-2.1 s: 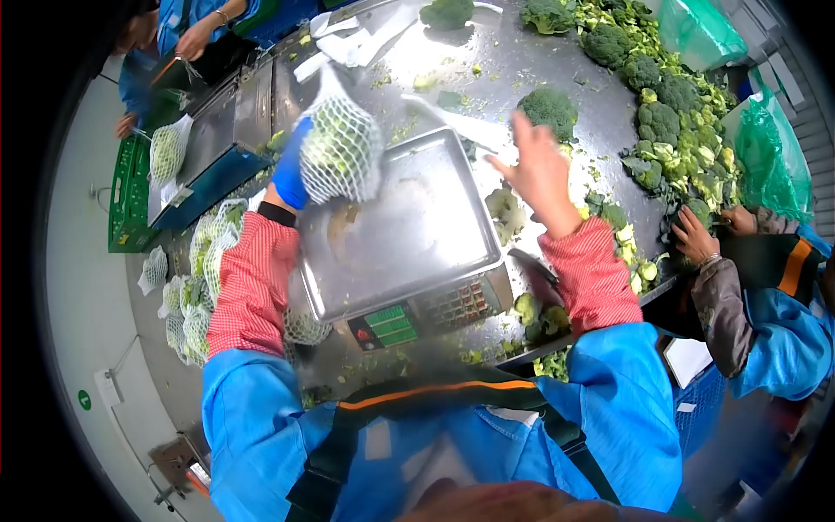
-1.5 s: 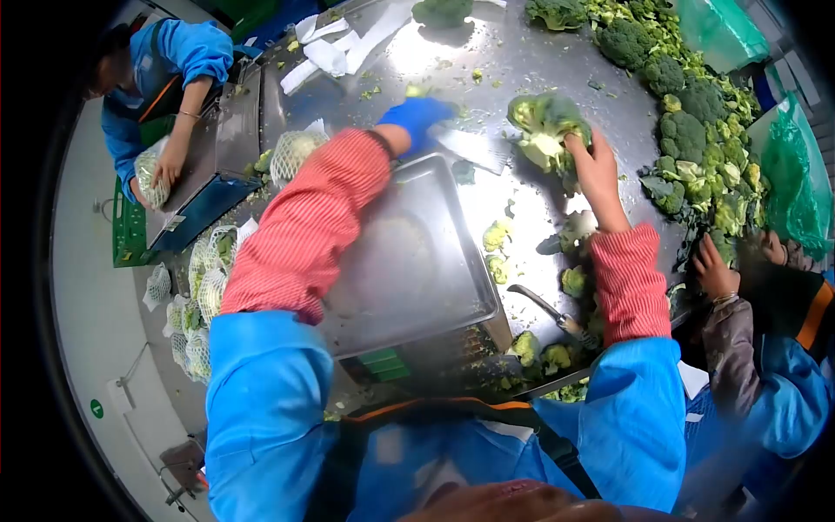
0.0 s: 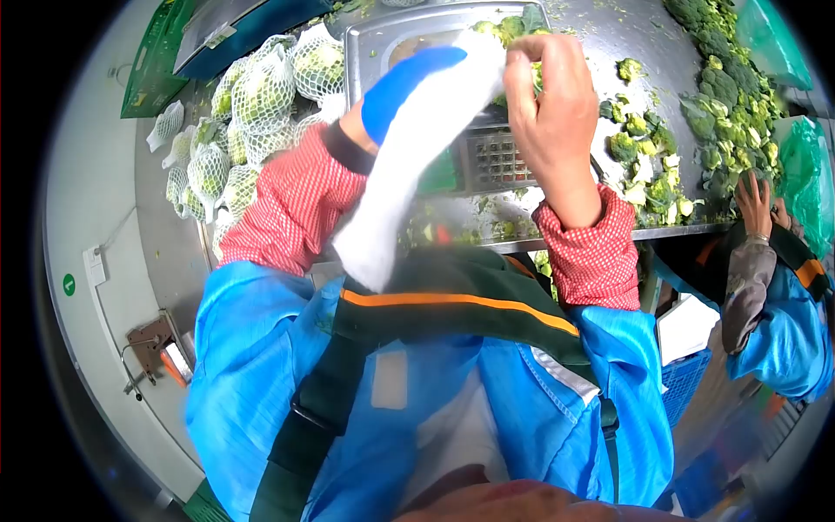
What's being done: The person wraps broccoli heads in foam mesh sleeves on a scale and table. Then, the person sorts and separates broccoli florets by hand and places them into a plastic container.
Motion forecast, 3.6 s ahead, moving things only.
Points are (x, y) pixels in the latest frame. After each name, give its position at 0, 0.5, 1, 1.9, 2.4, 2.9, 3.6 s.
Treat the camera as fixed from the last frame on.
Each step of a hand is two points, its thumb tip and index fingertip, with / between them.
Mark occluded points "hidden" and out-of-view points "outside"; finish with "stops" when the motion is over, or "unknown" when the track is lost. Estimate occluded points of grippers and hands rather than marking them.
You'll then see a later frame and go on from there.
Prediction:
broccoli head: (511, 47) (511, 47) (567, 64) (662, 147) (650, 172) (648, 173) (638, 177)
white foam mesh sleeve: (415, 150) (431, 111) (486, 123) (625, 233) (611, 241) (617, 224) (608, 231)
curved trimming knife: hidden hidden (593, 157) (665, 180) (625, 207) (626, 200) (629, 187)
left hand: (457, 94)/(486, 67) (441, 78)/(443, 54) (521, 70)/(508, 36) (629, 157)/(632, 116) (614, 186)/(618, 138) (615, 193)/(621, 142) (611, 191)/(617, 145)
right hand: (501, 57)/(521, 46) (585, 134)/(594, 126) (611, 174)/(620, 172) (644, 196)/(643, 184) (611, 227)/(615, 231) (610, 224)/(615, 232) (618, 215)/(618, 215)

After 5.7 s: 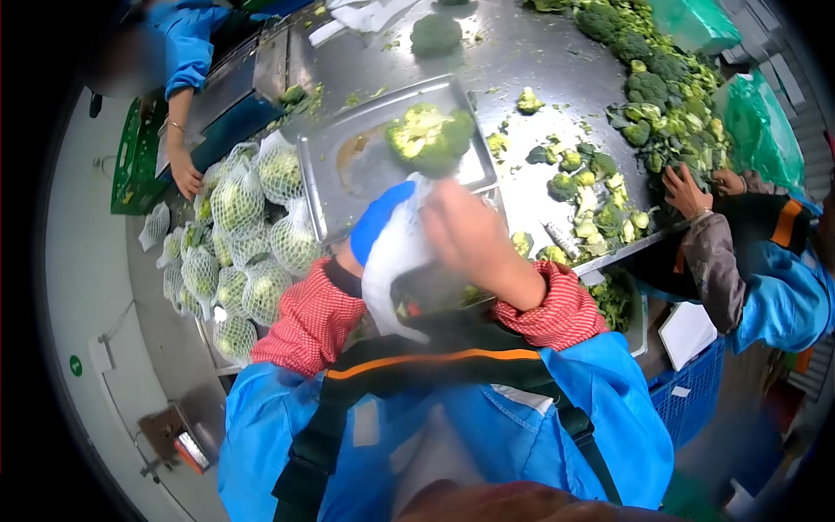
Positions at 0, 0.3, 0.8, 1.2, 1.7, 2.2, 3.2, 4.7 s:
broccoli head: (429, 138) (429, 138) (429, 138) (429, 200) (443, 188) (342, 103) (299, 104) (299, 104)
white foam mesh sleeve: (395, 258) (405, 269) (437, 126) (442, 189) (445, 184) (341, 96) (297, 102) (297, 102)
broccoli head: (436, 35) (436, 35) (436, 35) (436, 35) (436, 35) (436, 35) (451, 50) (386, 142)
white foam mesh sleeve: hidden hidden hidden hidden hidden (345, 7) (348, 20) (371, 295)
left hand: (410, 195)/(437, 189) (389, 195)/(415, 195) (397, 104)/(391, 109) (402, 155)/(420, 140) (408, 170)/(422, 151) (314, 88)/(335, 82) (365, 35)/(362, 28) (383, 229)/(405, 220)
right hand: (432, 199)/(442, 192) (420, 270)/(418, 259) (487, 108)/(484, 116) (504, 136)/(479, 142) (468, 179)/(442, 164) (404, 80)/(409, 83) (464, 39)/(474, 28) (408, 286)/(395, 272)

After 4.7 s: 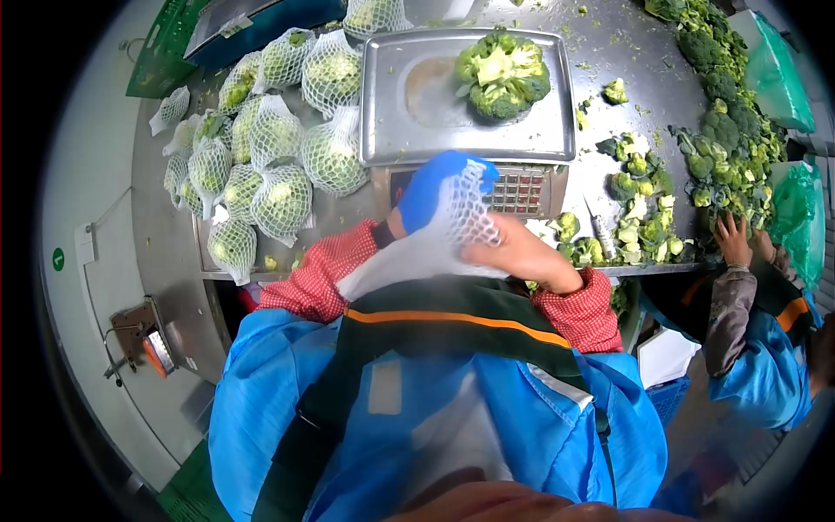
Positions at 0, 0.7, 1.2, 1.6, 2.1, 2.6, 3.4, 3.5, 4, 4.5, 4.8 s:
broccoli head: (502, 76) (502, 76) (524, 125) (519, 148) (525, 96) (502, 70) (518, 86) (515, 85) (503, 71) outside outside
white foam mesh sleeve: (428, 241) (500, 85) (530, 133) (517, 143) (520, 95) (508, 71) (515, 73) (512, 74) (502, 67) outside outside
left hand: (452, 169)/(477, 166) (467, 35)/(485, 45) (493, 98)/(512, 83) (478, 109)/(494, 91) (486, 135)/(501, 128) (443, 103)/(437, 89) (484, 115)/(475, 64) (465, 101)/(463, 60) (496, 74)/(477, 38) outside outside
right hand: (471, 242)/(458, 221) (562, 82)/(551, 85) (619, 111)/(582, 98) (568, 130)/(535, 120) (564, 128)/(552, 126) (547, 112)/(508, 117) (553, 89)/(568, 85) (548, 97)/(565, 87) (519, 110)/(552, 68) (545, 45)/(554, 29) (562, 1)/outside

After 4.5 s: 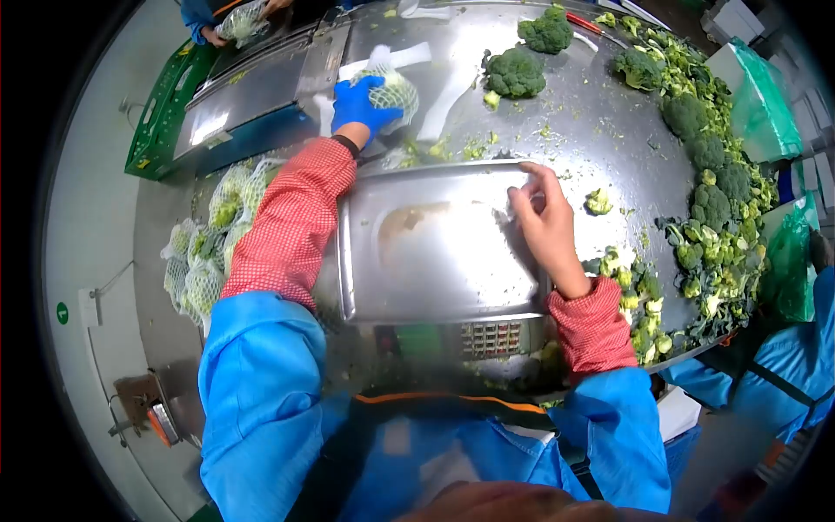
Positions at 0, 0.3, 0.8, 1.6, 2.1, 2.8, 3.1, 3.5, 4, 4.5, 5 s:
broccoli head: (514, 73) (514, 73) (543, 74) (470, 289) (470, 289) (470, 289) (477, 289) (482, 342) (442, 244) (416, 134) (419, 125)
white foam mesh sleeve: (445, 102) (445, 102) (445, 112) (396, 333) (406, 396) (482, 310) (485, 264) (484, 334) (442, 230) (418, 130) (421, 123)
broccoli head: hidden hidden hidden hidden hidden hidden hidden hidden (582, 167) (555, 130) (573, 131)
left hand: (396, 114)/(381, 83) (468, 98)/(468, 69) (450, 86)/(446, 78) (428, 302)/(446, 254) (458, 337)/(473, 334) (440, 290)/(436, 260) (441, 213)/(460, 216) (444, 277)/(474, 269) (415, 192)/(435, 170) (428, 97)/(414, 97) (395, 69)/(394, 62)
right hand: (515, 193)/(526, 167) (537, 106)/(543, 70) (550, 92)/(563, 74) (532, 273)/(561, 243) (485, 362)/(492, 369) (547, 312)/(543, 302) (557, 256)/(538, 250) (528, 321)/(497, 310) (515, 262)/(488, 269) (544, 158)/(569, 119) (588, 140)/(600, 127)

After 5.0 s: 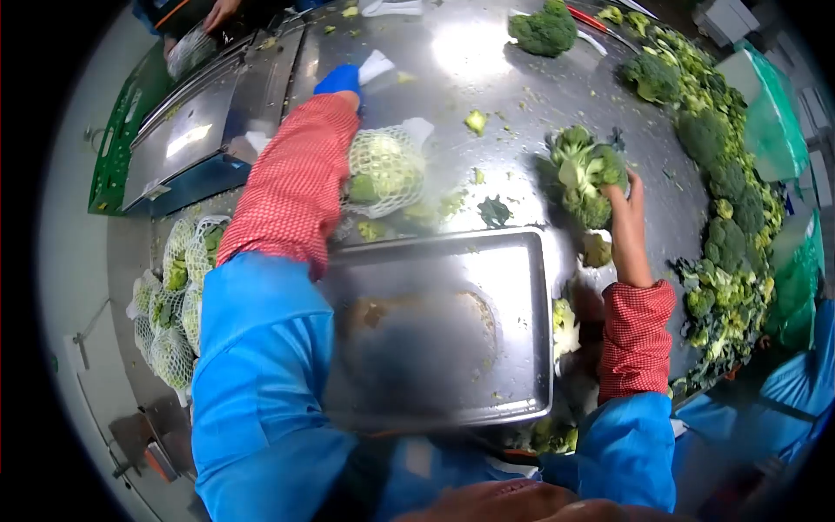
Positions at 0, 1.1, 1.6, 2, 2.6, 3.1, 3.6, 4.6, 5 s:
broccoli head: (586, 175) (478, 353) (478, 353) (478, 353) (466, 331) (460, 430) (414, 406) (201, 227) (194, 223)
white foam mesh sleeve: (368, 69) outside (393, 513) (389, 518) (483, 374) (470, 459) (427, 429) (200, 225) (193, 221)
broccoli head: hidden hidden hidden hidden hidden hidden hidden (721, 231) (683, 224)
left hand: (354, 82)/(353, 73) (432, 478)/(459, 453) (433, 451)/(452, 441) (421, 446)/(441, 424) (453, 304)/(462, 290) (410, 432)/(437, 411) (349, 402)/(390, 357) (176, 228)/(163, 223) (188, 211)/(163, 212)
right hand: (605, 189)/(618, 165) (459, 487)/(472, 480) (461, 499)/(473, 506) outside/(425, 504) (550, 374)/(525, 353) (524, 434)/(495, 407) (481, 442)/(429, 445) (716, 237)/(745, 229) (714, 241)/(732, 224)

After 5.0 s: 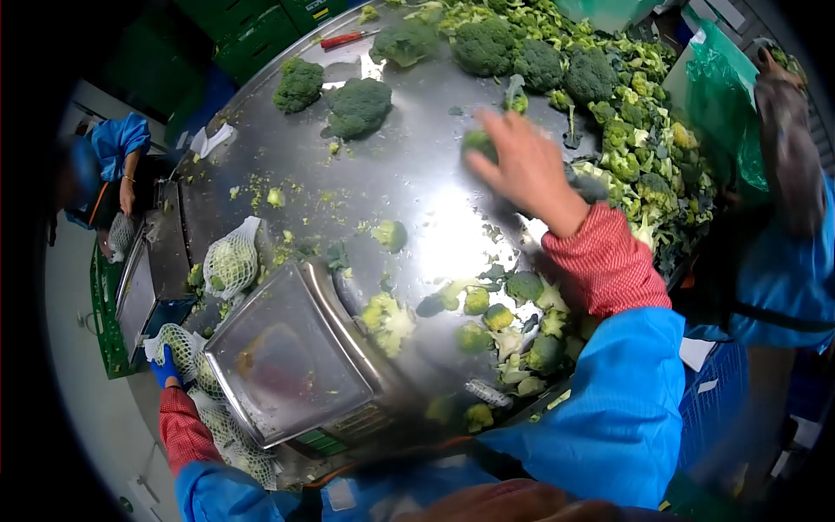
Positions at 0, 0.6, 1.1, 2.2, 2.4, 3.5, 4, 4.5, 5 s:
broccoli head: (175, 352) (171, 353) (171, 348) (174, 328) (172, 326) hidden hidden hidden hidden
white foam mesh sleeve: (174, 351) (169, 350) (169, 345) (172, 328) (168, 327) hidden hidden hidden hidden
broccoli head: (487, 147) (445, 185) (445, 185) (445, 185) (445, 185) (445, 185) (445, 185) hidden hidden
broccoli head: (590, 74) (563, 82) (520, 225) (520, 225) (520, 225) (520, 225) hidden hidden hidden
broccoli head: (538, 64) (538, 64) (518, 81) (432, 144) (432, 144) hidden hidden hidden hidden
large broccoli head: (485, 47) (485, 47) (485, 47) (271, 267) (265, 352) (273, 397) stops
left hand: (165, 345)/(153, 353) (173, 355)/(155, 357) (172, 353)/(152, 354) (180, 339)/(153, 339) (179, 341)/(154, 340) (193, 467)/(185, 457) (327, 517)/(327, 512) outside/(380, 518) (374, 493)/(377, 489)
right hand: (494, 143)/(495, 110) (551, 86)/(571, 60) (484, 46)/(520, 14) (312, 305)/(285, 291) (302, 382)/(274, 378) (337, 494)/(333, 495) (326, 499)/(320, 499) (350, 519)/(347, 519) (366, 494)/(357, 486)

